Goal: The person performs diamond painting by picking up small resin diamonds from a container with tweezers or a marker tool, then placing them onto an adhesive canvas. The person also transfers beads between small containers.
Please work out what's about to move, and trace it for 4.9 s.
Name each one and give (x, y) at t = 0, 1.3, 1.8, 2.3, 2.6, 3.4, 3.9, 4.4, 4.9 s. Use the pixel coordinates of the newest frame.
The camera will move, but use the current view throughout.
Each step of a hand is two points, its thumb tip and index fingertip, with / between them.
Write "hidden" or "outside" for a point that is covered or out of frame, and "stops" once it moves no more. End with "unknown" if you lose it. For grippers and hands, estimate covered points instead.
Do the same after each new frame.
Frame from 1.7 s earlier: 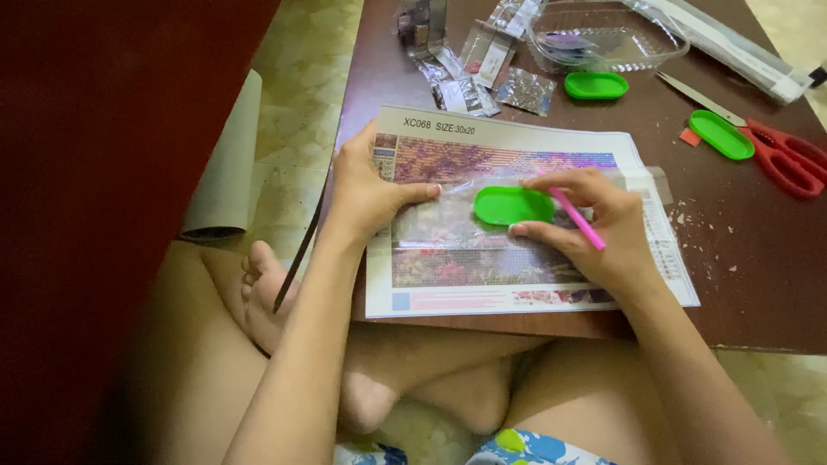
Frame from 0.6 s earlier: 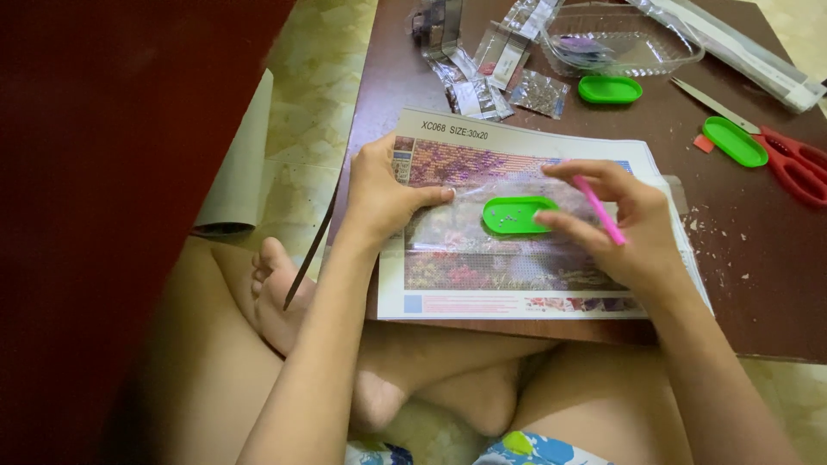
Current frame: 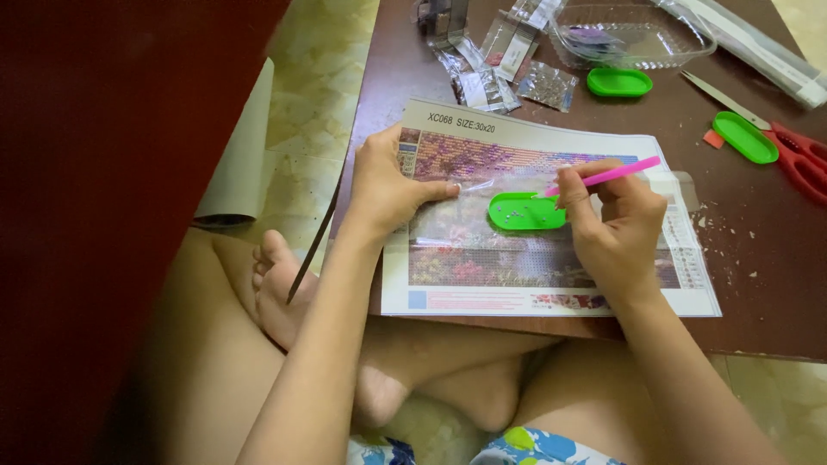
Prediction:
pink applicator pen: (600, 178) (553, 151) (547, 155) (545, 154) (549, 153) (545, 154) (556, 168) (550, 172) (557, 156)
right hand: (563, 170)/(559, 180) (513, 149)/(521, 153) (517, 149)/(518, 158) (513, 148)/(518, 156) (518, 146)/(519, 155) (513, 148)/(517, 155) (529, 158)/(525, 176) (522, 161)/(517, 180) (526, 148)/(525, 160)

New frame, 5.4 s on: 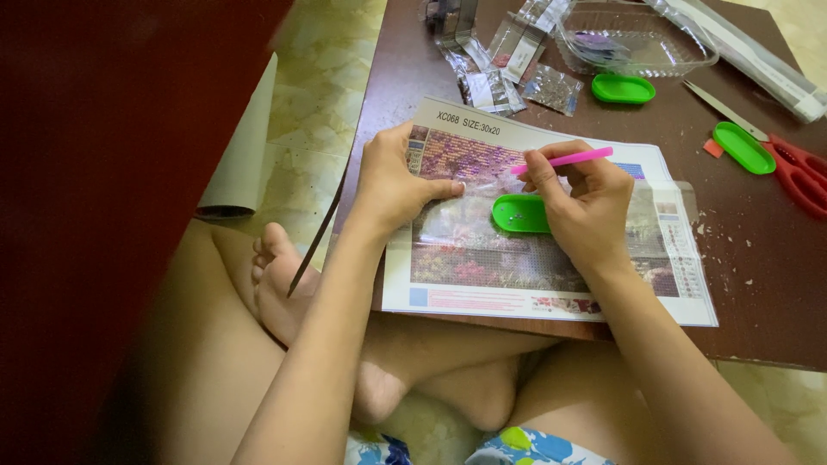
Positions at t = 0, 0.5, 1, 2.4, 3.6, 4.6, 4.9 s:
pink applicator pen: (560, 161) (564, 161) (586, 159) (576, 148) (559, 153) stops
right hand: (529, 155)/(528, 161) (534, 151)/(533, 160) (559, 150)/(549, 161) (550, 138)/(542, 154) (529, 144)/(527, 158) stops

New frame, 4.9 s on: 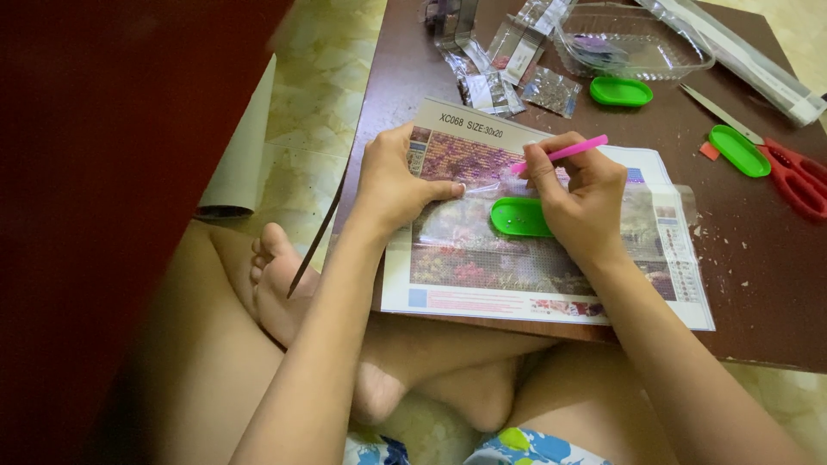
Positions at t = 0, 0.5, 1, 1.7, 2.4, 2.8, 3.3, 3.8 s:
pink applicator pen: (557, 155) (620, 190) (592, 206) (587, 156) (568, 154) (563, 155) (567, 157) (590, 172)
right hand: (527, 144)/(525, 158) (579, 178)/(584, 185) (554, 197)/(561, 212) (547, 143)/(550, 161) (531, 144)/(538, 162) (526, 146)/(534, 164) (530, 146)/(536, 164) (552, 161)/(554, 182)

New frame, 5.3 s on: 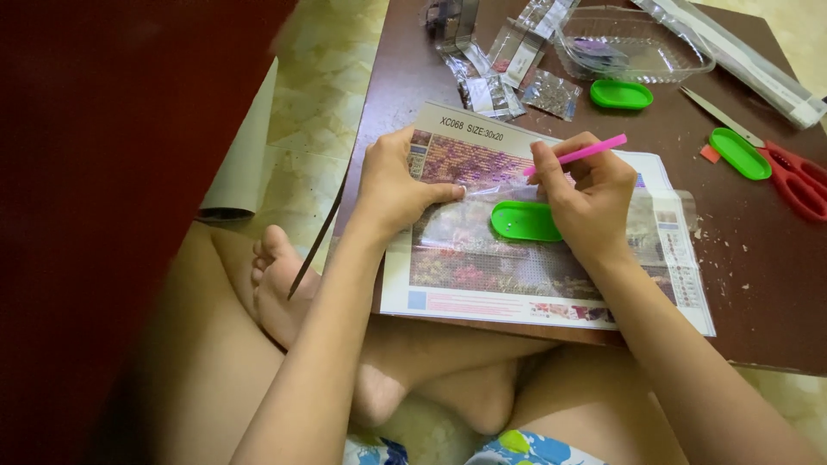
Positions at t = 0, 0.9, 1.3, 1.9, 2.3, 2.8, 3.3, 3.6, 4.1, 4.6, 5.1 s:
pink applicator pen: (572, 156) (572, 155) (569, 157) (579, 209) (570, 211) (591, 157) (568, 158) (566, 158) (568, 159) (599, 156) (567, 159)
right hand: (538, 147)/(542, 166) (537, 144)/(541, 163) (533, 148)/(540, 167) (540, 197)/(543, 217) (531, 201)/(536, 217) (553, 145)/(554, 164) (531, 148)/(537, 168) (529, 149)/(534, 169) (531, 149)/(537, 169) (568, 135)/(564, 158) (529, 149)/(534, 167)

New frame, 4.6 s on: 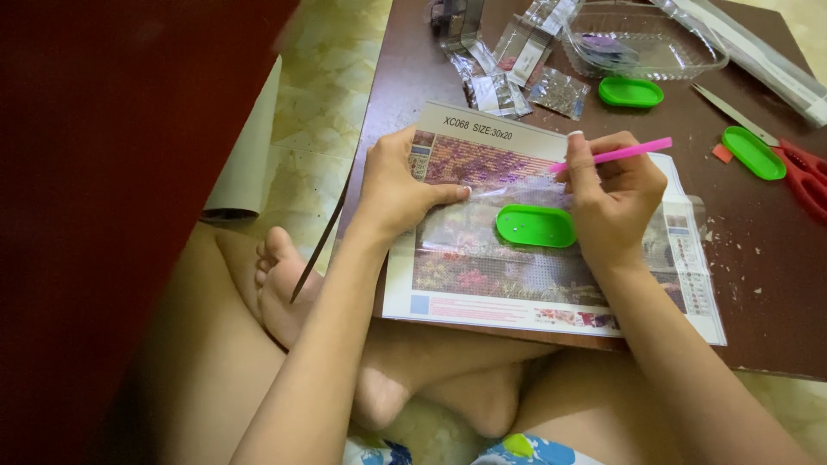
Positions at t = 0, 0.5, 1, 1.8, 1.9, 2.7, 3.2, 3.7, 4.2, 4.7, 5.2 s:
pink applicator pen: (607, 156) (574, 160) (573, 160) (572, 161) (580, 159) (592, 157) (574, 194) (563, 204) (563, 207) (559, 208) (576, 201)
left hand: (470, 197)/(452, 153) (470, 200)/(452, 157) (468, 197)/(451, 155) (467, 197)/(451, 156) (468, 197)/(451, 157) (468, 197)/(451, 153) (469, 208)/(428, 91) (464, 211)/(430, 77) (466, 212)/(434, 79) (470, 208)/(442, 86) (482, 206)/(497, 140)
right hand: (576, 135)/(571, 159) (535, 150)/(540, 168) (534, 151)/(540, 168) (534, 151)/(538, 170) (539, 148)/(543, 167) (556, 141)/(552, 156) (544, 178)/(530, 174) (532, 191)/(520, 184) (534, 193)/(521, 184) (531, 189)/(525, 202) (548, 177)/(535, 189)

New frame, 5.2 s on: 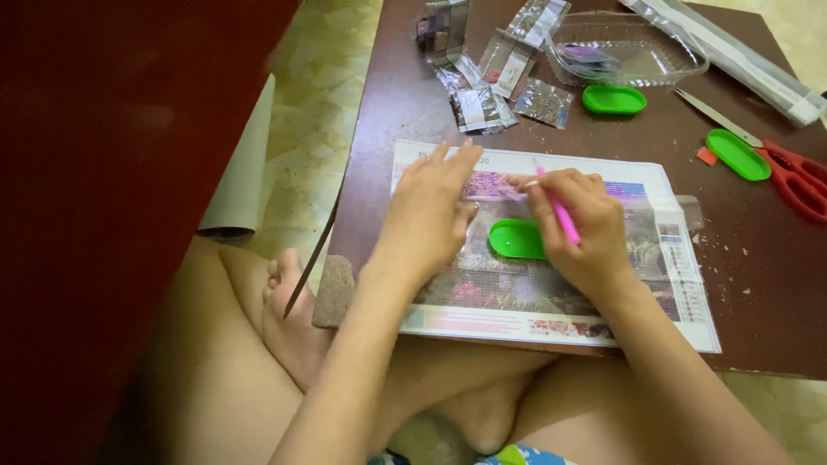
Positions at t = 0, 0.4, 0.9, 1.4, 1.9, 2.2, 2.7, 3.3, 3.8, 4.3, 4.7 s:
pink applicator pen: (557, 204) (612, 221) (600, 231) (594, 228) (590, 231) (590, 235) (627, 223) (587, 219) (589, 217) (576, 199) (570, 201)
left hand: (470, 213)/(479, 148) (461, 214)/(472, 164) (454, 220)/(469, 165) (460, 208)/(405, 148) (454, 203)/(419, 165) (457, 207)/(415, 161) (455, 220)/(430, 163) (452, 221)/(439, 178) (456, 219)/(438, 186) stops
right hand: (529, 182)/(517, 194) (548, 252)/(565, 213) (540, 266)/(555, 222) (534, 256)/(553, 221) (534, 263)/(550, 227) (535, 273)/(547, 232) (587, 204)/(572, 183) (552, 214)/(551, 220) (552, 207)/(548, 225) (544, 188)/(539, 211) (539, 188)/(537, 213)

